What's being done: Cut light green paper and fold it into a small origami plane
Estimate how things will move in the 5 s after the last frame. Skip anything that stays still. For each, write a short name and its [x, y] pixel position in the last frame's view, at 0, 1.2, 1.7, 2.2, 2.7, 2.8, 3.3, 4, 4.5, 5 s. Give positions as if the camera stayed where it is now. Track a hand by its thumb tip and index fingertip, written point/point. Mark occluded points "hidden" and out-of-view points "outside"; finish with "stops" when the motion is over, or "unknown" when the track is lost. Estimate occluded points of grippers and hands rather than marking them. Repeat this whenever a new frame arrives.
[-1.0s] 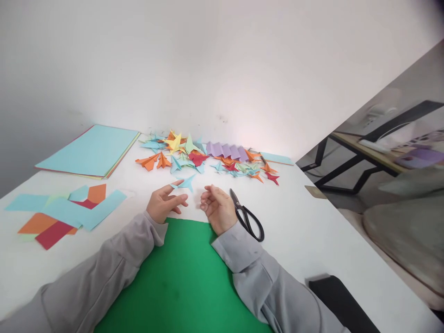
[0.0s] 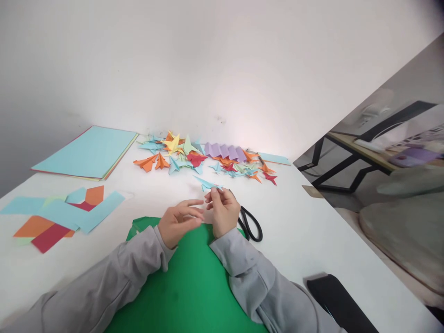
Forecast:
small light blue origami plane: [207, 186] [190, 202] [189, 202] [188, 202] [188, 205] [188, 205] [187, 204] [184, 199] [186, 200] [190, 203]
left hand: [204, 220]/[204, 218] [192, 205]/[187, 201] [191, 206]/[186, 202] [190, 204]/[186, 201] [187, 207]/[185, 205] [187, 206]/[185, 204] [187, 206]/[185, 204] [186, 201]/[182, 198] [188, 202]/[184, 201] [191, 204]/[186, 204]
right hand: [213, 187]/[210, 193] [187, 205]/[190, 201] [187, 206]/[189, 204] [190, 205]/[193, 197] [203, 193]/[204, 198] [205, 192]/[204, 198] [203, 192]/[203, 201] [195, 200]/[199, 213] [192, 203]/[193, 197] [188, 205]/[194, 206]

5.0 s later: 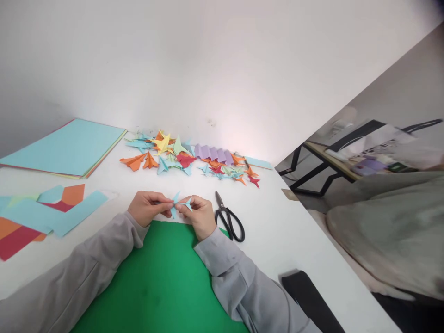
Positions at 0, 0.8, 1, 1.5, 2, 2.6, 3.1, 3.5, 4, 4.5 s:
small light blue origami plane: [177, 203] [174, 198] [190, 177] [195, 170] [190, 171] stops
left hand: [177, 205]/[172, 204] [168, 187]/[164, 180] [165, 182]/[161, 178] [163, 182]/[161, 179] [164, 184]/[162, 185] [141, 185]/[140, 182] [66, 176]/[81, 170] [75, 178]/[88, 171] [82, 179]/[88, 172] [78, 176]/[84, 166]
right hand: [174, 206]/[180, 207] [179, 200]/[180, 200] [195, 180]/[193, 184] [193, 172]/[199, 168] [178, 212]/[177, 217] [178, 215]/[177, 219] [178, 215]/[176, 220] [174, 212]/[177, 219] [88, 176]/[82, 178] [84, 169]/[75, 170]

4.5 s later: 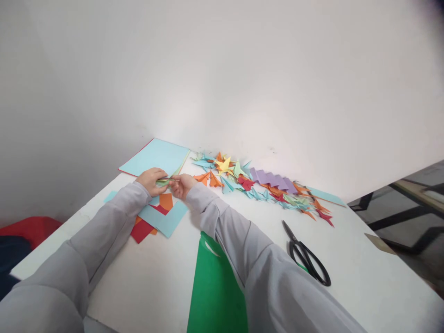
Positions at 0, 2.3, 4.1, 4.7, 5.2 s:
light green paper sheet: hidden [170, 166] hidden [283, 287] [275, 290]
stack of colored paper with blue top sheet: [156, 160] [149, 155] [159, 159] stops
left hand: [167, 184]/[169, 176] [151, 162]/[153, 159] [163, 179]/[163, 177] outside/[283, 294] [226, 285]/[255, 290]
right hand: [172, 178]/[169, 179] [170, 166]/[174, 165] unknown

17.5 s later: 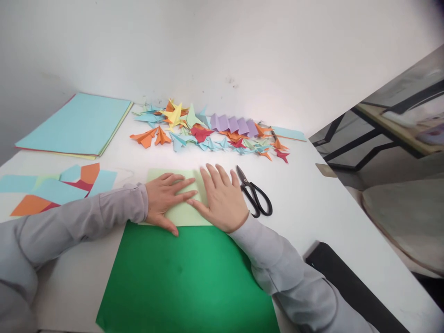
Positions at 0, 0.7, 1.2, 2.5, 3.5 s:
light green paper sheet: [186, 197] [183, 197] [180, 193] [188, 184] [187, 188]
left hand: [179, 236]/[196, 193] [176, 238]/[198, 206] [176, 266]/[203, 225] [173, 242]/[190, 204] [152, 227]/[170, 207]
right hand: [186, 200]/[200, 169] [184, 212]/[194, 179] [183, 210]/[189, 179] [185, 245]/[185, 198] [215, 212]/[213, 218]

